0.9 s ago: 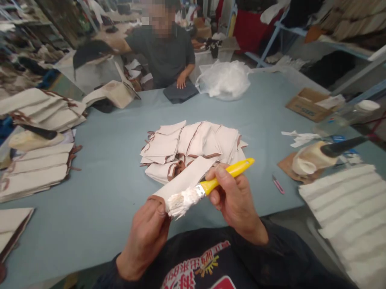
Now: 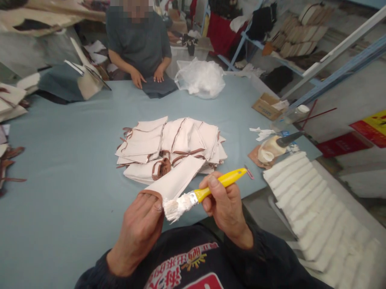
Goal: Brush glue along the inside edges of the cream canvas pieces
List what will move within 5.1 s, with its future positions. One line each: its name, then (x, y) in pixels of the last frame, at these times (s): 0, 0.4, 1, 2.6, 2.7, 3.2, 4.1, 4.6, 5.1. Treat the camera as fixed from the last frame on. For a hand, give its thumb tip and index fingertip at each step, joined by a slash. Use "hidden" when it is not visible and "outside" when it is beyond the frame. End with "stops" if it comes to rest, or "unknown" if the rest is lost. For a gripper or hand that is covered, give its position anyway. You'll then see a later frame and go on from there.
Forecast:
yellow-handled glue brush: (202, 194) (187, 210) (199, 211) (169, 212) (166, 202) (183, 191) (179, 153) (161, 151) (159, 205)
cream canvas piece with brown trim: (175, 180) (172, 187) (167, 193) (149, 232) (150, 228) (152, 229) (149, 200) (132, 219) (132, 199)
left hand: (158, 205)/(168, 216) (153, 218)/(160, 232) (144, 221)/(151, 233) (138, 226)/(138, 214) (136, 229)/(139, 217) (129, 227)/(132, 215) (136, 217)/(135, 209) (118, 223)/(118, 238) (123, 226)/(125, 239)
right hand: (211, 178)/(201, 192) (199, 187)/(191, 202) (209, 192)/(199, 204) (186, 195)/(174, 198) (185, 189)/(172, 191) (196, 178)/(183, 182) (174, 149)/(168, 146) (165, 143)/(161, 150) (163, 185)/(163, 200)

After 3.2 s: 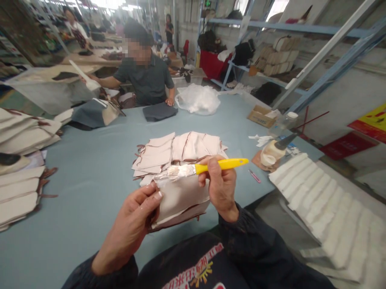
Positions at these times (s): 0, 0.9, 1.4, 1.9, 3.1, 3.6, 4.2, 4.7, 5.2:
yellow-handled glue brush: (200, 169) (194, 147) (180, 151) (183, 186) (189, 189) (177, 179) (177, 187) (182, 185) (189, 179)
cream canvas piece with brown trim: (181, 201) (176, 183) (164, 200) (159, 192) (165, 196) (170, 205) (166, 209) (170, 208) (165, 205)
left hand: (168, 194)/(165, 194) (167, 198)/(163, 196) (153, 206)/(153, 218) (154, 212)/(157, 220) (160, 206)/(160, 218) (164, 200)/(166, 193) (160, 195)/(162, 190) (160, 199)/(164, 185) (154, 200)/(159, 185)
right hand: (208, 157)/(199, 166) (192, 144)/(186, 144) (183, 144)/(179, 151) (185, 172)/(185, 185) (189, 174)/(189, 188) (177, 177)/(175, 181) (174, 193)/(170, 190) (179, 198)/(174, 193) (183, 185)/(180, 179)

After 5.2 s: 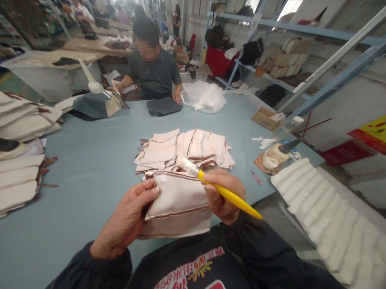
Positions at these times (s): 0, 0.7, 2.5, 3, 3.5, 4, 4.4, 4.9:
yellow-handled glue brush: (206, 179) (186, 153) (188, 198) (202, 187) (208, 178) (203, 178) (201, 170) (186, 159)
cream canvas piece with brown trim: (178, 204) (171, 191) (170, 189) (174, 189) (191, 203) (193, 205) (188, 201) (174, 192)
left hand: (167, 198)/(171, 182) (154, 209)/(156, 214) (161, 204)/(166, 214) (168, 205)/(170, 219) (188, 192)/(184, 189) (193, 196)/(186, 188) (183, 200)/(177, 187) (158, 193)/(165, 186)
right hand: (200, 184)/(197, 178) (183, 152)/(179, 151) (190, 191)/(188, 199) (202, 174)/(202, 187) (211, 167)/(205, 175) (205, 175)/(202, 178) (205, 167)/(200, 168) (185, 158)/(180, 158)

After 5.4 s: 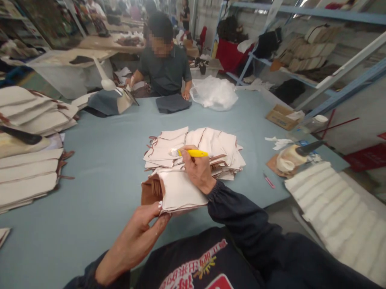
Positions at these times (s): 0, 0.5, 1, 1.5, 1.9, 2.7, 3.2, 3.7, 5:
yellow-handled glue brush: (186, 153) (207, 206) (215, 200) (208, 189) (212, 194) (214, 184) (213, 193) (221, 208) (227, 205)
cream canvas piece with brown trim: (178, 191) (184, 197) (186, 191) (183, 190) (188, 187) (195, 205) (195, 211) (192, 214) (181, 202)
left hand: (169, 211)/(170, 225) (172, 213)/(179, 224) (175, 211)/(181, 223) (177, 207)/(184, 216) (177, 204)/(183, 215) (188, 202)/(193, 197) (190, 215)/(193, 210) (184, 221)/(186, 211) (189, 225)/(190, 237)
right hand: (184, 150)/(181, 152) (210, 200)/(203, 208) (220, 191)/(211, 197) (211, 184)/(205, 191) (215, 182)/(209, 193) (216, 174)/(210, 180) (218, 192)/(210, 194) (227, 214)/(216, 208) (219, 201)/(217, 209)

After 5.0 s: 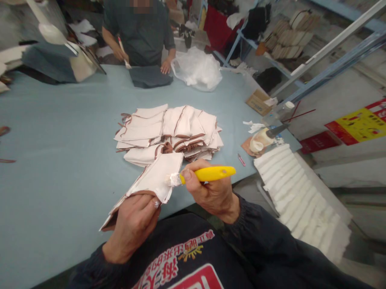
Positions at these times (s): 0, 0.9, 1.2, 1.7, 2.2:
yellow-handled glue brush: (193, 176) (202, 162) (164, 169) (97, 155) (119, 184)
cream canvas piece with brown trim: (154, 181) (156, 182) (141, 190) (72, 178) (92, 203)
left hand: (157, 200)/(159, 212) (153, 199)/(157, 213) (124, 205)/(128, 219) outside/(18, 208) (71, 244)/(83, 243)
right hand: (184, 172)/(183, 181) (204, 159)/(197, 161) (159, 171)/(153, 167) (89, 158)/(86, 153) (115, 185)/(116, 185)

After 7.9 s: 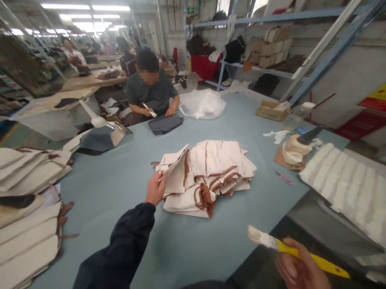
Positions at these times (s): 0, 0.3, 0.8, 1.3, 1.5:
yellow-handled glue brush: (285, 248) (268, 240) (254, 266) (240, 287) (220, 269)
cream canvas piece with brown trim: (174, 170) (161, 237) (165, 243) (166, 252) (162, 261)
left hand: (168, 174)/(169, 172) (131, 287)/(147, 267) (163, 212)/(159, 206) (162, 223)/(159, 223) (157, 241)/(158, 239)
right hand: (295, 241)/(283, 243) (277, 232)/(268, 233) (262, 260)/(252, 259) (246, 287)/(237, 281) (214, 269)/(208, 260)

